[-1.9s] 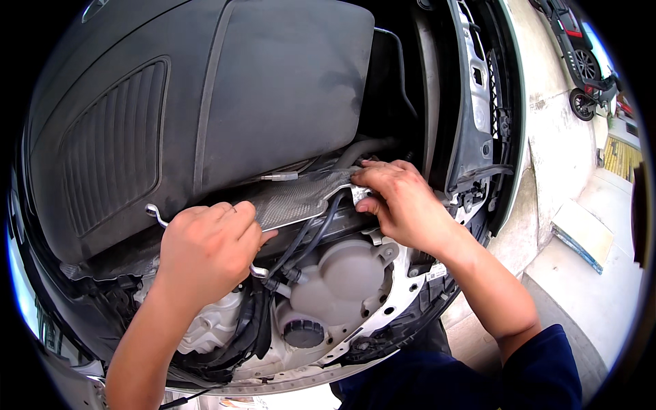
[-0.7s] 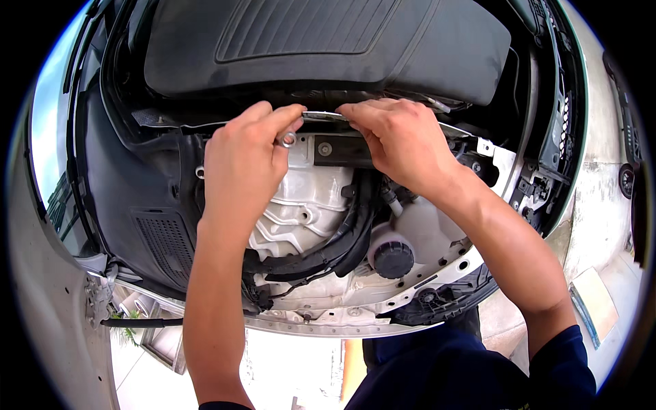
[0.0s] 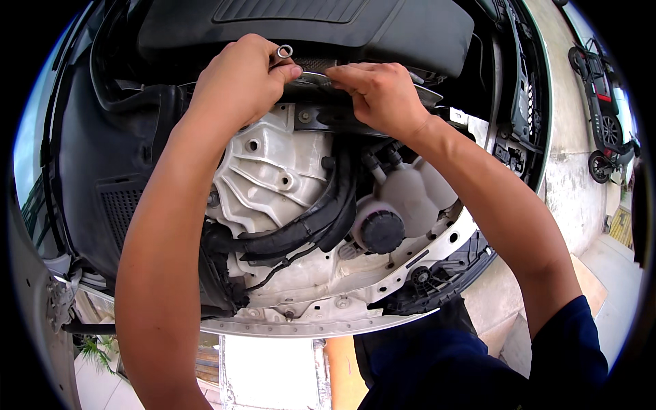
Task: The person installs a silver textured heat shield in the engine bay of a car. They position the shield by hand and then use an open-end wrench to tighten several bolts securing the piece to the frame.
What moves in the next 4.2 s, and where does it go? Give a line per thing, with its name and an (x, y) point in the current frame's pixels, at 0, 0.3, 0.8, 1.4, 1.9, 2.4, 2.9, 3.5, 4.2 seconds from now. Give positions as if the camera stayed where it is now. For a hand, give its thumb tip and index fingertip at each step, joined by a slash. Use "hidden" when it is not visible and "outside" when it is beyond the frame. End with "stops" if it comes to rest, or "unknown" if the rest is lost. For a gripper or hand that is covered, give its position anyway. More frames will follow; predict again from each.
silver textured heat shield: (316, 82) (322, 80) (311, 83) (315, 82) (323, 82) (363, 75) stops
silver offset ring wrench: (277, 57) (290, 49) (284, 57) (281, 89) (253, 84) (380, 229) (497, 270) (396, 124) (397, 95)
left hand: (289, 70)/(277, 70) (297, 62)/(284, 64) (289, 61)/(283, 58) (280, 83)/(283, 71) (274, 76)/(287, 65) (349, 147)/(388, 157) (500, 221)/(509, 204) (425, 98)/(410, 74) (422, 104)/(422, 104)
right hand: (355, 90)/(327, 74) (355, 80)/(336, 69) (339, 84)/(351, 79) (345, 89)/(349, 84) (346, 82)/(357, 77) (445, 197)/(445, 166) (521, 243)/(532, 222) (470, 119)/(468, 111) (465, 123)/(456, 112)

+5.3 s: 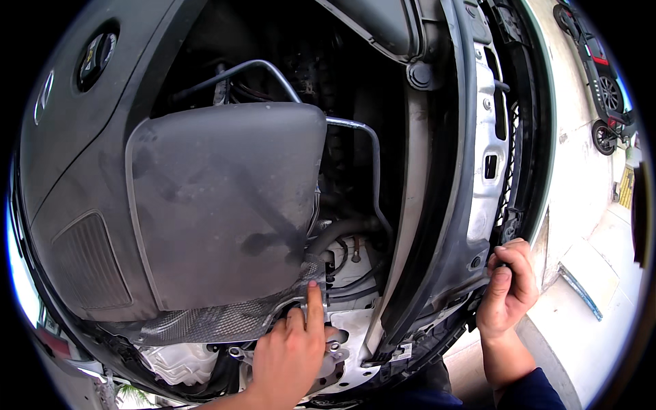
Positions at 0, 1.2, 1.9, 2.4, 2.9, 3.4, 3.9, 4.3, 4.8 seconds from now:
silver textured heat shield: (228, 322) (230, 316) (205, 342) (222, 332) (170, 336) (182, 340) (174, 345) (190, 312) (191, 315)
silver offset ring wrench: (282, 354) (305, 359) outside (233, 369) (174, 296) (194, 298) (186, 325) outside (273, 408)
left hand: (321, 332)/(309, 292) (313, 334)/(290, 295) (305, 405)/(293, 382) (231, 365)/(203, 351) (244, 308)/(235, 308) (252, 319)/(252, 325) (247, 343)/(244, 345) outside (263, 395)/(266, 388)
right hand: (498, 269)/(495, 251) (470, 257)/(481, 233) (337, 322)/(330, 316) (353, 299)/(337, 292) (342, 310)/(337, 301) (358, 301)/(349, 296) (351, 292)/(365, 287) (337, 290)/(351, 279) (347, 291)/(368, 286)

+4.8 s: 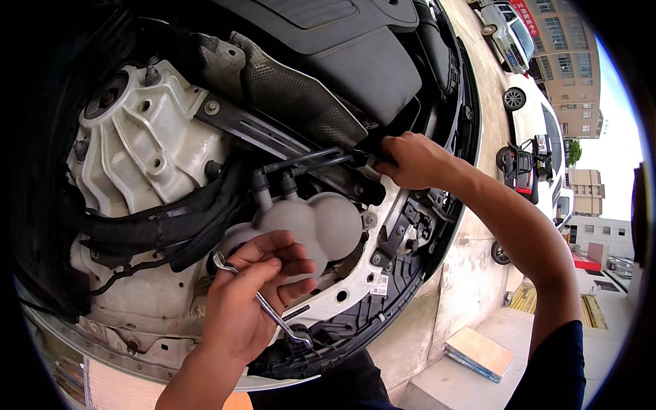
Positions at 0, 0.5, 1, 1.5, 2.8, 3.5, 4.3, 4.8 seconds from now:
silver textured heat shield: (287, 94) (296, 92) (297, 89) (296, 86) (233, 69) (229, 64) (220, 70) (213, 74)
silver offset ring wrench: (262, 301) (264, 307) (267, 310) (274, 310) (223, 161) (216, 105) (233, 131) (216, 109)
left hand: (270, 256)/(289, 235) (251, 233)/(292, 244) (264, 243)/(300, 247) (278, 257)/(303, 241) (246, 107)/(265, 109) (230, 68)/(238, 70) (224, 66)/(228, 74) (233, 77)/(221, 78)
right hand: (385, 170)/(396, 174) (380, 165)/(389, 166) (381, 166)/(392, 165) (382, 163)/(387, 159) (255, 73)/(274, 64) (254, 86)/(255, 62) (251, 90)/(268, 86) (248, 98)/(264, 95)

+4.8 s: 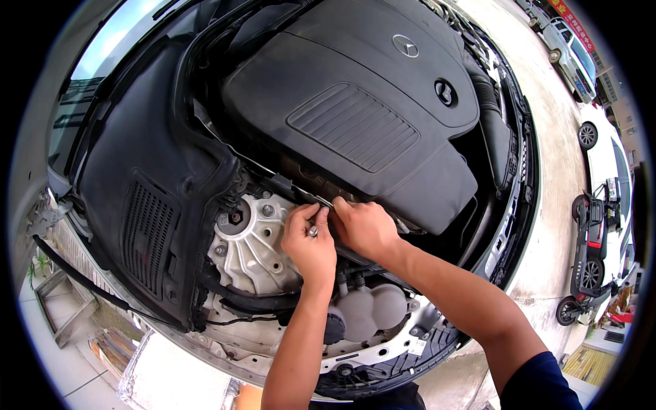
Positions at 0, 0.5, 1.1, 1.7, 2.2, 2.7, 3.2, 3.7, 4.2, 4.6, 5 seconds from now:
silver textured heat shield: (308, 196) (300, 204) (304, 202) (308, 200) (305, 199) (308, 200) (306, 200) (307, 203) (318, 196) (312, 204) (328, 202)
silver offset ring wrench: (312, 232) (304, 248) (318, 253) (300, 233) (310, 247) (297, 234) (294, 229) (297, 229) (305, 229) (300, 231) (355, 325)
left hand: (323, 207)/(314, 207) (312, 213)/(313, 215) (311, 210)/(316, 213) (320, 213)/(313, 212) (316, 207)/(320, 214) (316, 208)/(314, 210) (318, 208)/(310, 208) (314, 212)/(305, 209) (312, 213)/(317, 203) (303, 218)/(316, 206) (366, 305)/(375, 307)
right hand: (334, 218)/(345, 215) (330, 223)/(337, 217) (331, 224)/(338, 217) (334, 221)/(343, 216) (332, 221)/(342, 217) (332, 221)/(344, 217) (333, 221)/(344, 217) (330, 218)/(342, 223) (346, 195)/(357, 212) (346, 205)/(354, 218) (353, 356)/(352, 341)

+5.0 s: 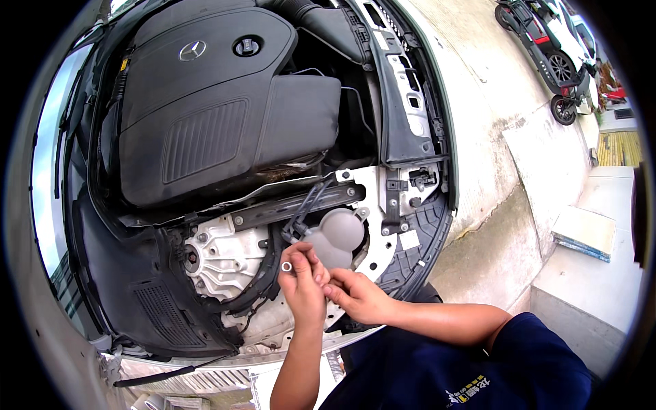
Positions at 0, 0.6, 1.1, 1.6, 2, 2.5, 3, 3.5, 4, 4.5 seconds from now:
silver textured heat shield: (256, 193) (256, 193) (256, 193) (256, 193) (256, 193) (256, 193) (233, 211) (221, 206) (228, 202) (232, 200)
silver offset ring wrench: (294, 271) (269, 269) (141, 266) (142, 266) (248, 299) (304, 313) (252, 216) (229, 215) (221, 212) (247, 202)
left hand: (288, 251)/(304, 246) (237, 265)/(251, 264) (143, 247)/(139, 249) (144, 245)/(141, 245) (223, 296)/(225, 284) (251, 318)/(269, 312) (221, 215)/(219, 192) (222, 210)/(223, 198) (223, 207)/(220, 203) (228, 208)/(225, 198)
right hand: (320, 293)/(318, 281) (286, 252)/(287, 250) (220, 202)/(215, 207) (243, 210)/(229, 215) (281, 320)/(263, 296) (333, 324)/(311, 310) (254, 225)/(260, 220) (243, 222)/(247, 221) (239, 226)/(241, 225) (251, 210)/(253, 203)

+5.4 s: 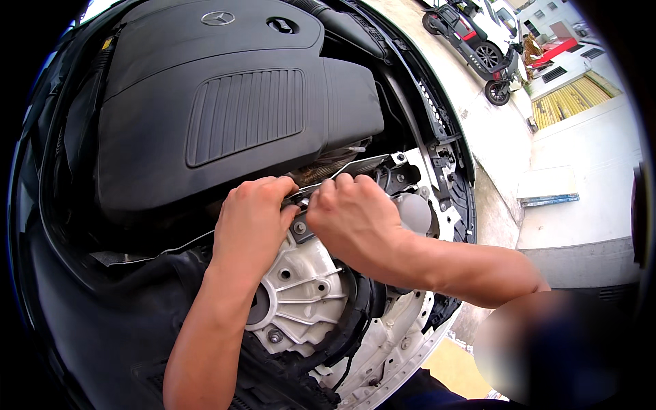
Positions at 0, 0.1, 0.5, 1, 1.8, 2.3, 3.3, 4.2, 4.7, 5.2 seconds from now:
silver offset ring wrench: (305, 204) (292, 201) (309, 201) (311, 204) (305, 203) hidden hidden (322, 191) (319, 224) (314, 231)
left hand: (292, 209)/(289, 188) (291, 205)/(289, 186) (294, 208)/(290, 187) (299, 213)/(291, 188) (293, 210)/(288, 187) (294, 204)/(291, 183) (291, 208)/(289, 188) (284, 205)/(287, 187) (282, 202)/(283, 190) (281, 199)/(283, 189)
right hand: (330, 215)/(333, 211) (327, 218)/(332, 216) (319, 212)/(315, 206) (335, 217)/(322, 205) (316, 214)/(319, 209) (323, 215)/(327, 215) (322, 221)/(326, 220) (317, 208)/(324, 207) (301, 194)/(297, 206) (301, 194)/(294, 206)

